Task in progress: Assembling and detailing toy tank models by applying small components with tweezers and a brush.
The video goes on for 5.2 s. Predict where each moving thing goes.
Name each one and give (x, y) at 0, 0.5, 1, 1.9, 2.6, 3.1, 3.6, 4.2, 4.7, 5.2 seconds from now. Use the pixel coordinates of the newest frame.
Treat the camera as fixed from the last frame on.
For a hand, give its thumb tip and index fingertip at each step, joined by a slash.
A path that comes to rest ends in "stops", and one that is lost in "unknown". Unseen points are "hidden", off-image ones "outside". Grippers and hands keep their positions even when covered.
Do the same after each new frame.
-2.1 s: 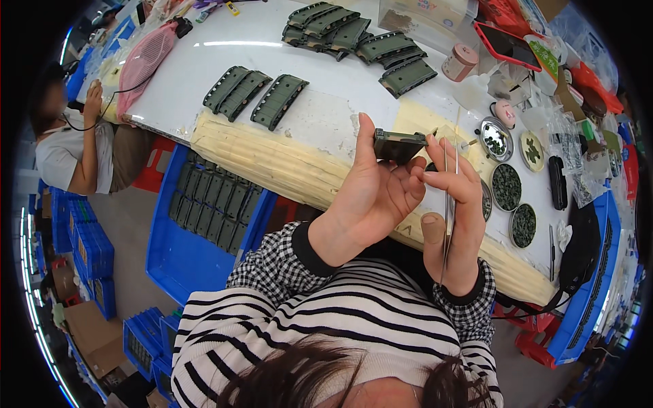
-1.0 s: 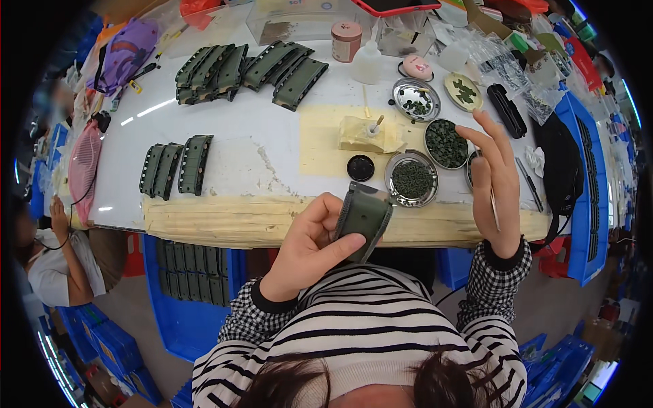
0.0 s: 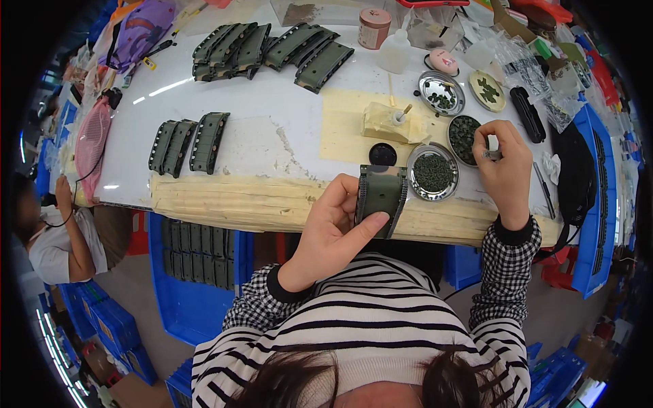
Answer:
metal tweezers: (492, 154) (466, 225) (438, 263) (433, 238) (523, 189) (512, 176) (526, 187) (454, 234) (446, 239) (416, 251)
left hand: (377, 216)/(372, 189) (390, 202)/(398, 194) (378, 198)/(385, 215) (384, 215)/(357, 148) (383, 207)/(368, 148) (380, 206)/(369, 151) (378, 206)/(364, 150) (386, 199)/(403, 200) (379, 204)/(364, 149) (378, 214)/(380, 158)
right hand: (480, 141)/(483, 136) (418, 198)/(420, 187) (410, 218)/(400, 202) (422, 189)/(421, 168) (512, 170)/(513, 162) (504, 171)/(505, 166) (515, 170)/(514, 162) (411, 204)/(415, 191) (408, 194)/(413, 178) (403, 201)/(399, 177)

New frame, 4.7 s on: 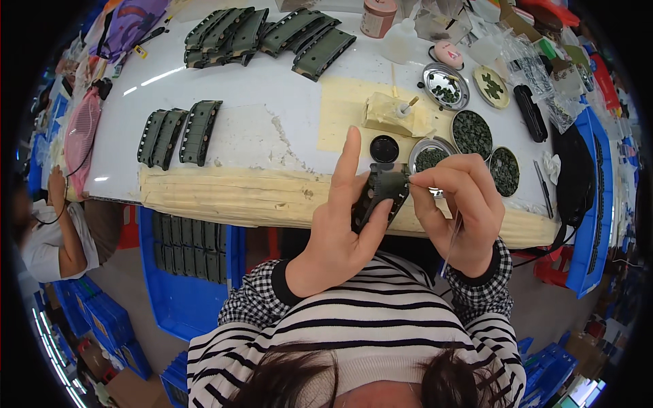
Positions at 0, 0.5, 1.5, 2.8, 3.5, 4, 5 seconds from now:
green toy tank chassis: (382, 197) (381, 204) (388, 194) (368, 201) (374, 212) (388, 199) (378, 216)
metal tweezers: (452, 240) (421, 250) (425, 259) (432, 253) (421, 271) (412, 284) (492, 241)
left hand: (382, 200)/(368, 141) (380, 209)/(386, 151) (379, 212)/(386, 155) (371, 211)/(368, 179) (338, 188)/(388, 181) (358, 200)/(397, 178) (340, 190)/(396, 189)
right hand: (413, 190)/(421, 174) (407, 197)/(405, 173) (394, 205)/(399, 180) (400, 198)/(408, 179) (395, 216)/(399, 180) (400, 232)/(383, 195) (443, 187)/(449, 172)

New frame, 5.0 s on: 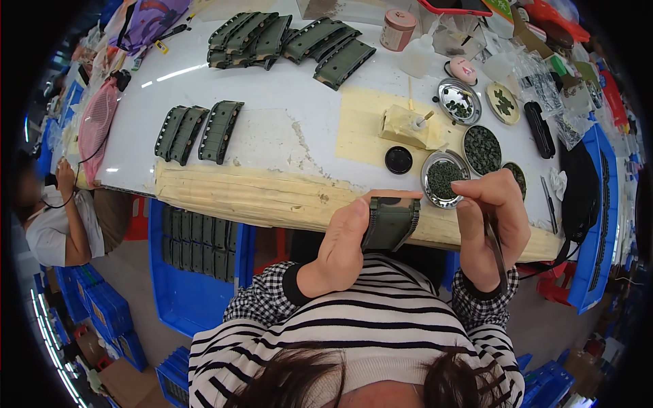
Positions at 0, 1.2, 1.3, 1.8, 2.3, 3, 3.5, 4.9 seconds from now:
green toy tank chassis: (390, 222) (375, 217) (376, 218) (378, 218) (370, 195) (362, 195) hidden (363, 199)
metal tweezers: (496, 250) (496, 192) (495, 191) (493, 193) (488, 192) (481, 191) (479, 190) (452, 235)
thin glue brush: (426, 117) (424, 155) (423, 156) (421, 157) (431, 119) (415, 165) (414, 165) (429, 123)
left hand: (356, 196)/(408, 198) (360, 167)/(406, 166) (361, 168)/(408, 167) (362, 170)/(409, 169) (342, 159)/(379, 141) (386, 207)/(366, 143) unknown
right hand: (452, 198)/(459, 183) (443, 151)/(439, 146) (443, 149)/(438, 149) (439, 149)/(434, 149) (442, 118)/(448, 116) (431, 153)/(427, 153) (430, 152)/(425, 152) (404, 194)/(401, 176)

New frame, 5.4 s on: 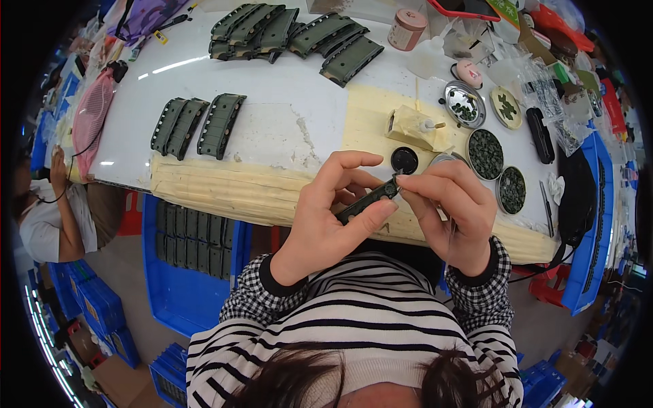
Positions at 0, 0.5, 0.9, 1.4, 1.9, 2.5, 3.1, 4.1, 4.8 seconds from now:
green toy tank chassis: (367, 202) (387, 197) (264, 147) (259, 135) (253, 122) stops
green toy tank chassis: (352, 59) (352, 59) (352, 59) (352, 59) (352, 59) (352, 59) (352, 59) (332, 71) (305, 144)
metal tweezers: (450, 240) (487, 241) (480, 239) (475, 241) hidden hidden hidden (552, 265) (488, 200)
left hand: (388, 208)/(376, 163) (347, 192)/(387, 166) (294, 160)/(261, 117) (300, 106)/(279, 86) (348, 89)/(323, 73) (343, 88)/(315, 76) (350, 91)/(326, 77) (322, 90)/(310, 51) (258, 182)/(273, 106)
right hand: (407, 198)/(409, 179) (441, 203)/(450, 190) (436, 198)/(441, 193) (432, 204)/(438, 199) (468, 354)/(463, 341) (464, 370)/(444, 358) (456, 362)/(449, 349) (533, 237)/(518, 228) (468, 191)/(469, 172)

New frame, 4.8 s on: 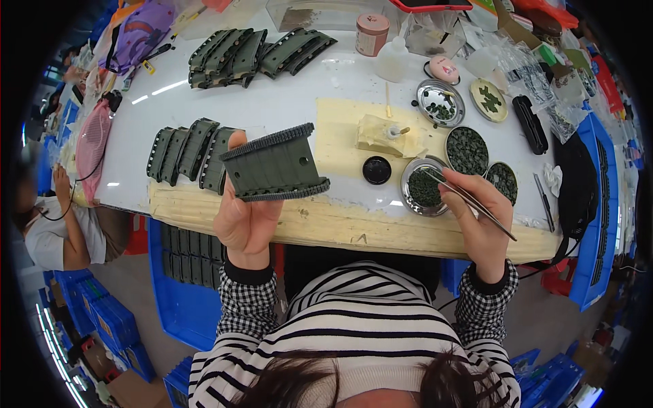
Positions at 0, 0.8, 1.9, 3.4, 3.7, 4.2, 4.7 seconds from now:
green toy tank chassis: (273, 165) (331, 230) (362, 231) (373, 243) (373, 239) stops
metal tweezers: (470, 202) (463, 177) (465, 177) (453, 227) (455, 228) (426, 269) (415, 281)
left hand: (231, 205)/(243, 132) (327, 201)/(344, 191) (360, 193)/(370, 212) (369, 192)/(385, 215) (371, 193)/(379, 216) (369, 191)/(374, 211) (371, 193)/(380, 212)
right hand: (447, 194)/(447, 174) (434, 170)/(433, 169) (435, 171)/(435, 167) (409, 226)/(401, 214) (408, 230)/(407, 209) (392, 262)/(394, 233) (382, 258)/(388, 235)

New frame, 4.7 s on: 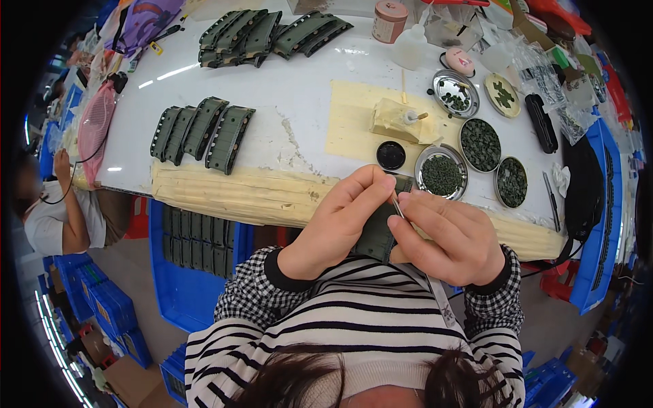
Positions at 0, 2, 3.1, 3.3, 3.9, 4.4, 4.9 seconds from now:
green toy tank chassis: (382, 222) (380, 234) (347, 210) (339, 203) (334, 229) (335, 241) (334, 243)
metal tweezers: (428, 270) (462, 230) (451, 171) (448, 169) (456, 213) (456, 221) (456, 224)
left hand: (386, 177)/(394, 197) (388, 185)/(392, 211) (350, 197)/(359, 173) (340, 189)/(352, 167) (351, 222)/(375, 214) (356, 238)/(380, 227) (355, 239)/(379, 226)
right hand: (395, 245)/(403, 221) (417, 240)/(414, 213) (413, 162)/(412, 157) (411, 162)/(410, 156) (418, 221)/(401, 215) (412, 232)/(399, 229) (409, 236)/(397, 232)

